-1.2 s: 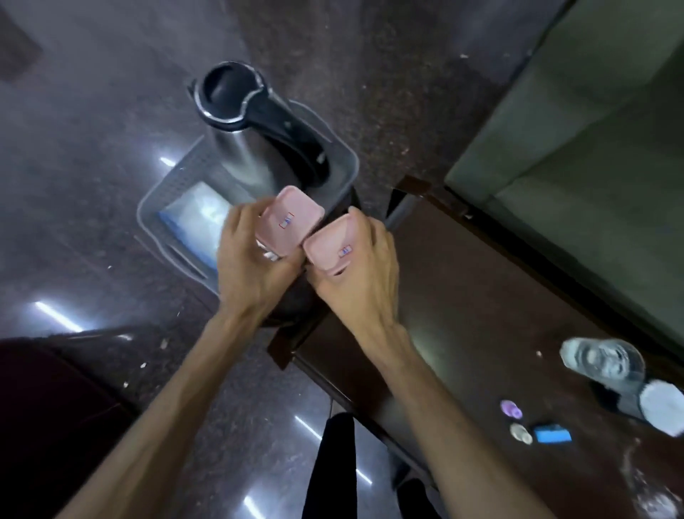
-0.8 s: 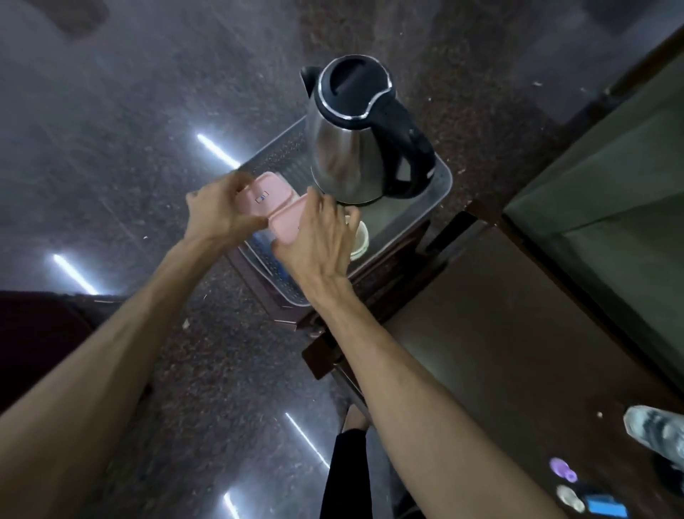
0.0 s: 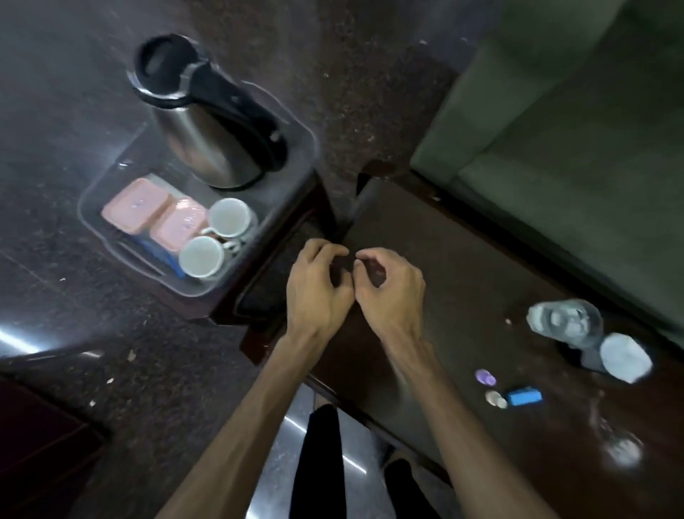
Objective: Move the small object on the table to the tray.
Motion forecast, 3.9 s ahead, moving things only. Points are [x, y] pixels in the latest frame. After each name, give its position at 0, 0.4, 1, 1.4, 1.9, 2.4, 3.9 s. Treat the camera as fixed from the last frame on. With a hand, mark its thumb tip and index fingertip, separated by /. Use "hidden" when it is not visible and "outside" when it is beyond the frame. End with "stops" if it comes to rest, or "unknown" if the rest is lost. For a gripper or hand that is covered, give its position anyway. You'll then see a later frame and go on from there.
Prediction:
small purple plastic piece: [485, 377] [485, 377] [470, 365] [388, 289] [152, 201] [199, 188] [199, 188]
small cream plastic piece: [496, 399] [489, 392] [479, 382] [406, 296] [179, 201] [218, 188] [218, 188]
small blue stapler: [524, 397] [524, 397] [524, 397] [524, 397] [524, 397] [524, 397] [398, 289]
left hand: [346, 271]/[344, 254] [485, 375]/[486, 355] [474, 373]/[474, 367] [395, 296]/[393, 291] [164, 204]/[161, 200] [244, 217]/[235, 209] [389, 290]/[383, 268]
right hand: [357, 265]/[358, 256] [513, 376]/[514, 362] [483, 386]/[482, 382] [400, 300]/[403, 295] [177, 206]/[184, 201] [255, 220]/[258, 211] [396, 294]/[406, 280]

